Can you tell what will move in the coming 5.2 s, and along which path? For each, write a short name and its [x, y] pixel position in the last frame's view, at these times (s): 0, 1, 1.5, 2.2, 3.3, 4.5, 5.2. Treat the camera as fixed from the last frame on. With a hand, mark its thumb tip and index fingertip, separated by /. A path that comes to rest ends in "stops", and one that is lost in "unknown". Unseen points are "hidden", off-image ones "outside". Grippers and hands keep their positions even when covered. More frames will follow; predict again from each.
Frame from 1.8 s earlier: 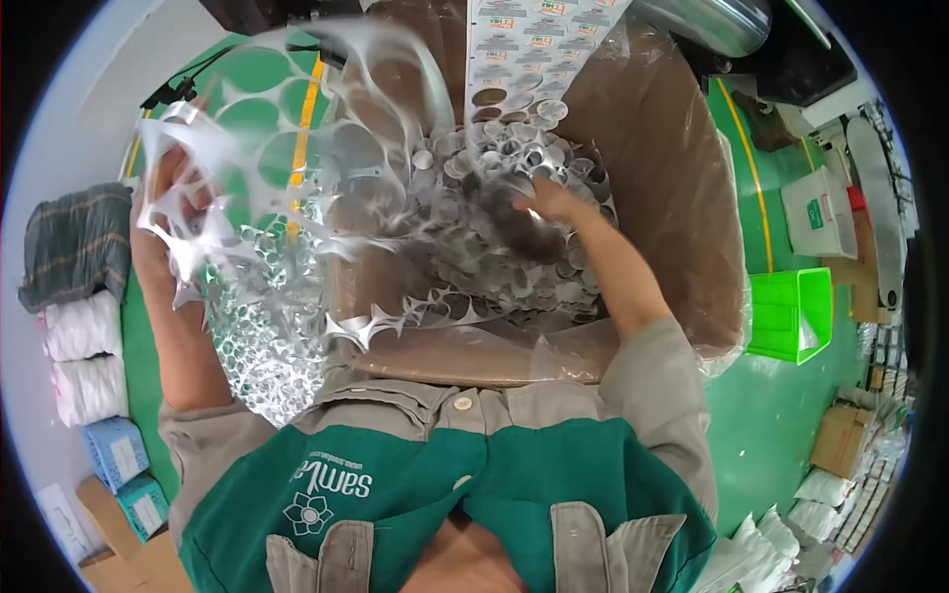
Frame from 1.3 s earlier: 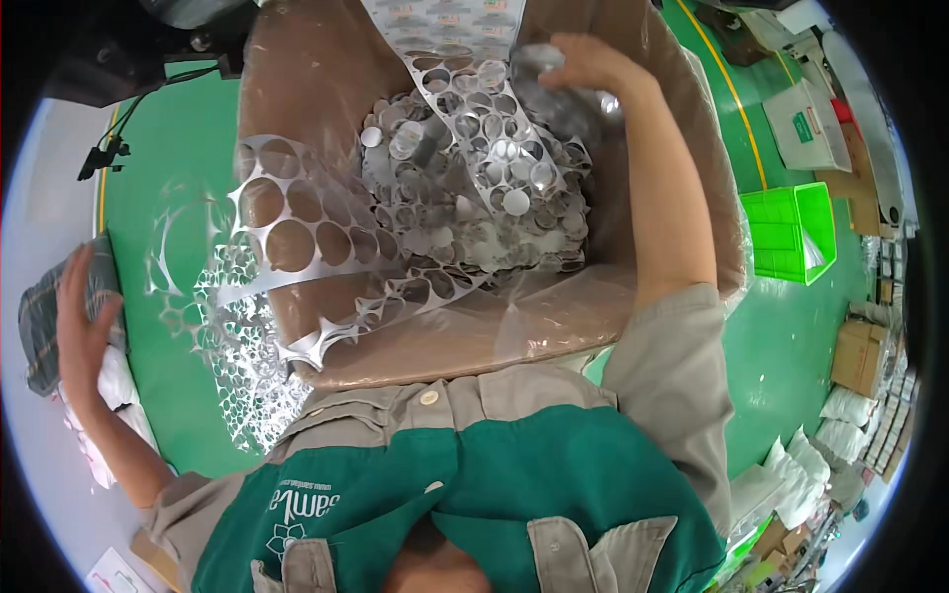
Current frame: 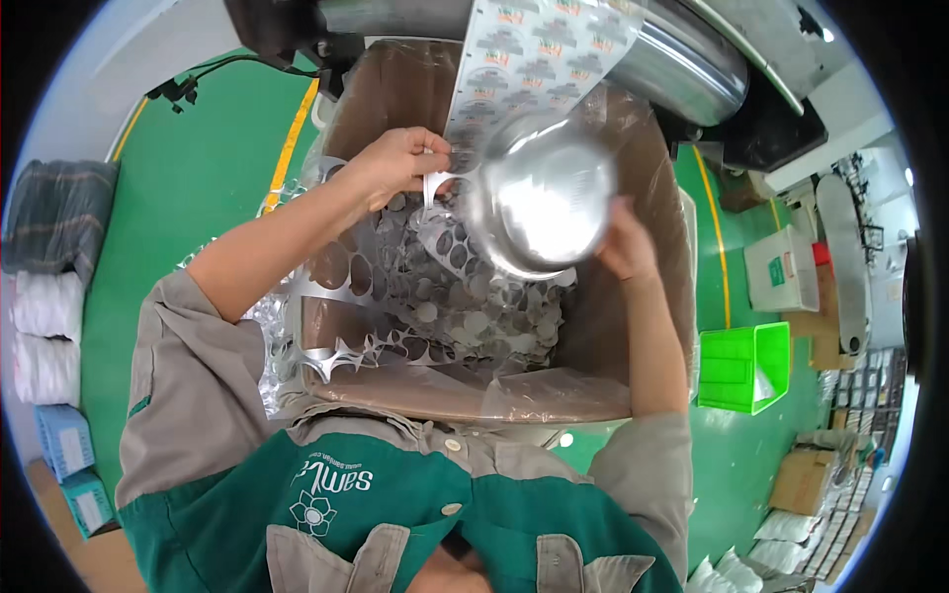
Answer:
stainless steel bowl: [540, 193] [569, 188] [556, 313] [547, 271] [451, 257] [475, 186] [467, 215]
perforated silver foil strip: [445, 222] [440, 217] [413, 200] [385, 233] [283, 278] [350, 283] [362, 296]
left hand: [446, 160]/[447, 154] [374, 174]/[383, 161] [324, 154]/[338, 130] [293, 184]/[309, 167] [92, 265]/[73, 214] [288, 299]/[327, 290] [229, 301]/[245, 274]
right hand: [620, 203]/[598, 192] [633, 189]/[625, 169] [541, 292]/[545, 273] [552, 253]/[557, 237] [476, 248]/[478, 231] [517, 187]/[509, 166] [486, 196]/[484, 176]

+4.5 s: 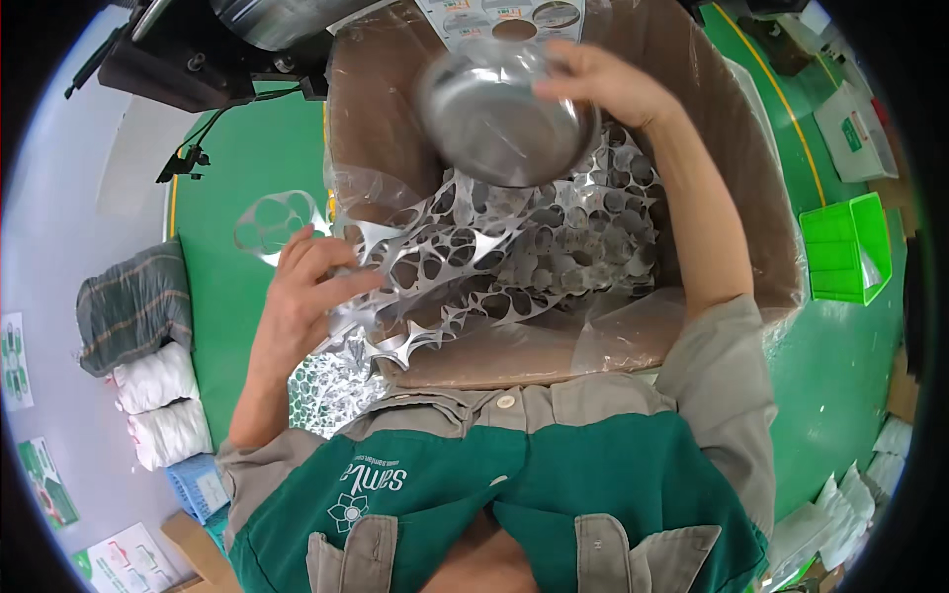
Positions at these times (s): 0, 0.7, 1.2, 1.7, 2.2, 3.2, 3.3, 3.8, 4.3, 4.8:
stainless steel bowl: [507, 114] [514, 147] [548, 225] [556, 227] [581, 189] [494, 168] [473, 93] [597, 191] [566, 202] [468, 125]
perforated silver foil strip: [423, 252] [441, 261] [389, 250] [350, 252] [411, 243] [383, 236] [393, 263] [443, 271] [376, 201] [307, 212]
left hand: [343, 294]/[377, 274] [280, 318]/[287, 288] [244, 292]/[247, 266] [190, 286]/[188, 248] [393, 287]/[391, 219] [316, 200]/[314, 172] [321, 222]/[320, 194] [396, 299]/[423, 252] [238, 166]/[250, 139] [218, 180]/[225, 148]
right hand: [551, 100]/[537, 81] [524, 121]/[518, 101] [570, 208]/[565, 187] [552, 205]/[553, 183] [560, 188]/[551, 156] [539, 128]/[510, 104] [598, 48]/[547, 36] [575, 190]/[574, 167] [559, 176]/[571, 156] [572, 77]/[533, 81]

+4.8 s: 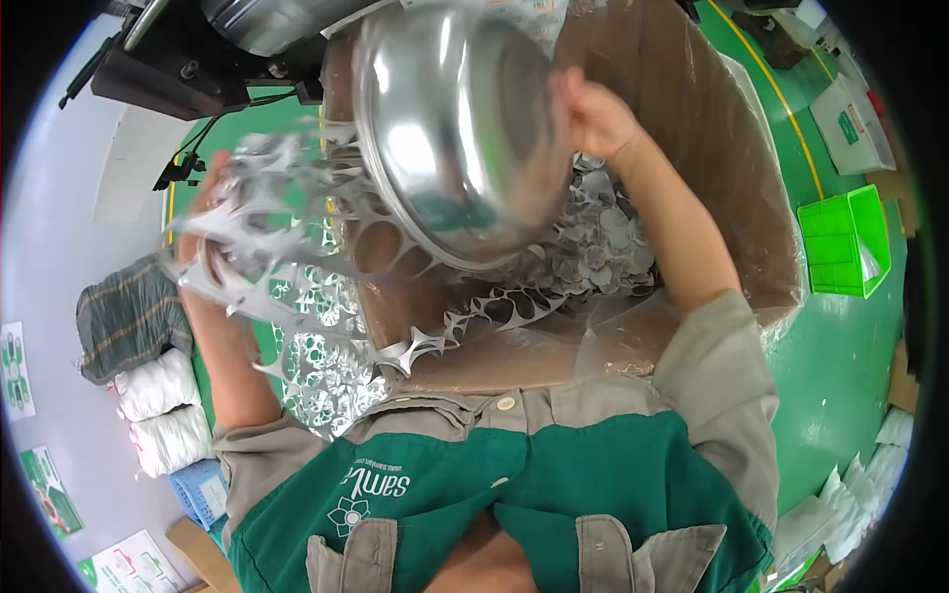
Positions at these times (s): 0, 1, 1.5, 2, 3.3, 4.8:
stainless steel bowl: [463, 130] [570, 213] [529, 202] [461, 70] [557, 185] [462, 116]
perforated silver foil strip: [304, 222] [368, 259] [314, 315] [328, 219] [342, 252] [437, 292]
left hand: [213, 192]/[219, 160] [184, 278]/[185, 258] [112, 375]/[99, 321] [196, 150]/[204, 127] [135, 308]/[127, 271] [340, 296]/[384, 263]
right hand: [565, 80]/[526, 84] [580, 195]/[574, 169] [522, 200]/[518, 178] outside [548, 173]/[543, 142] [593, 41]/[536, 40]

